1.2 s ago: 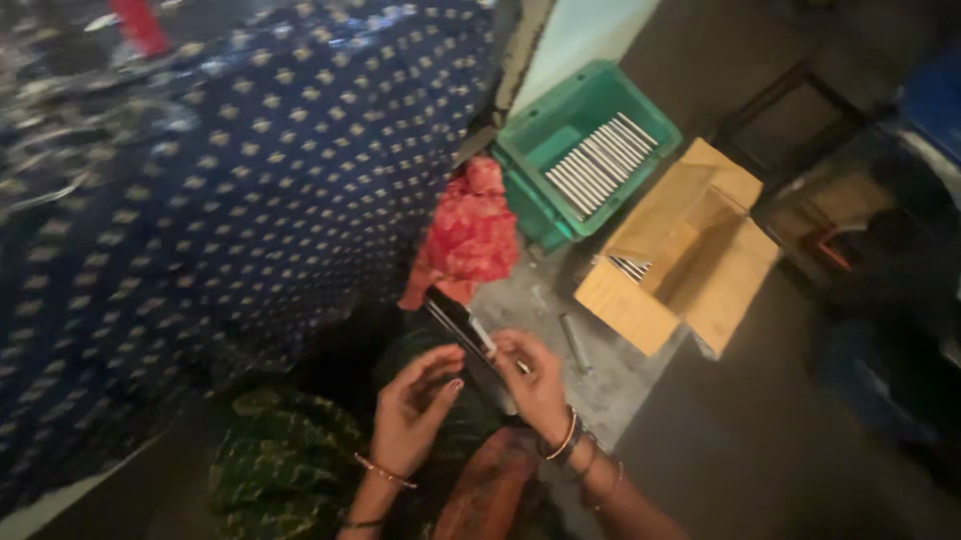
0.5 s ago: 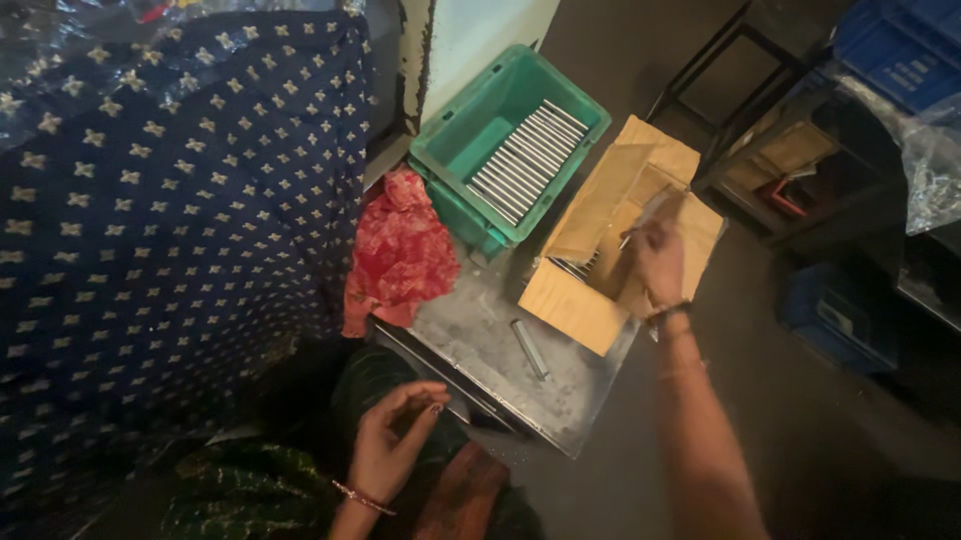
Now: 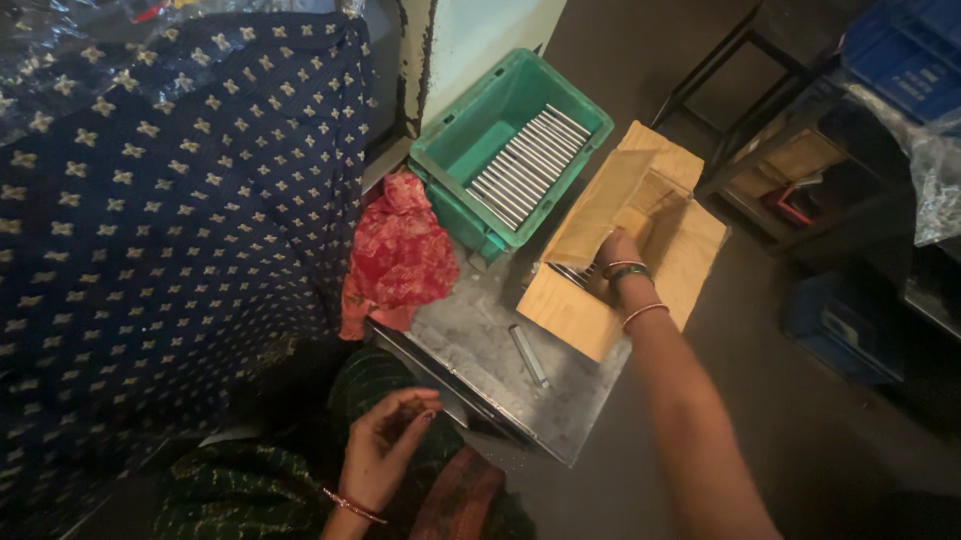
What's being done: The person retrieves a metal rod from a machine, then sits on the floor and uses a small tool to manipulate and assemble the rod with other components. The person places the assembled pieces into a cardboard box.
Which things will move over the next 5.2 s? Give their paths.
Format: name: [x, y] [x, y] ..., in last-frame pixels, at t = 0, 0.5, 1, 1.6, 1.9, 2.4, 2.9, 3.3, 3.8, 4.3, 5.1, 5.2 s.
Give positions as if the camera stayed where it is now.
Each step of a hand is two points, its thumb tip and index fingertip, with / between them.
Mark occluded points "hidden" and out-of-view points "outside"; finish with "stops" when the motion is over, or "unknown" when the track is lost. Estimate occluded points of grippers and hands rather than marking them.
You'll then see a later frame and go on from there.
red patterned cloth: [402, 249] [402, 249] [402, 249] [402, 249] [396, 243] [323, 476] [365, 346] [400, 242] [402, 257] stops
left hand: [428, 416]/[431, 394] [427, 416]/[431, 394] [413, 429]/[418, 404] [407, 421]/[414, 400] [372, 405]/[386, 390] [357, 414]/[376, 391] [360, 408]/[385, 370] [305, 405]/[299, 377] [341, 475]/[337, 471] [344, 480]/[340, 463] [336, 468]/[337, 459] [332, 466]/[335, 460]
right hand: [594, 231]/[596, 228] [611, 220]/[608, 218] [559, 197]/[580, 174] [508, 259]/[543, 226] [417, 247]/[440, 215] [351, 447]/[353, 398] [398, 300]/[403, 276] [427, 246]/[439, 200] [457, 338]/[453, 313] [439, 337]/[444, 321] stops

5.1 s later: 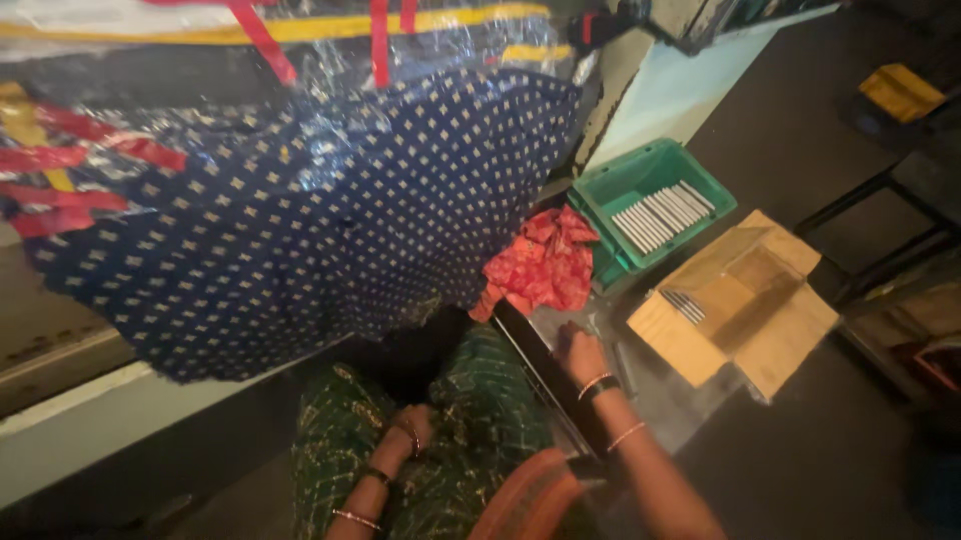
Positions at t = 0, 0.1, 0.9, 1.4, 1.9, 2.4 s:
left hand: [443, 416]/[443, 413] [440, 415]/[440, 416] [462, 451]/[465, 423] [463, 471]/[453, 438] [463, 493]/[476, 454] [450, 455]/[458, 422]

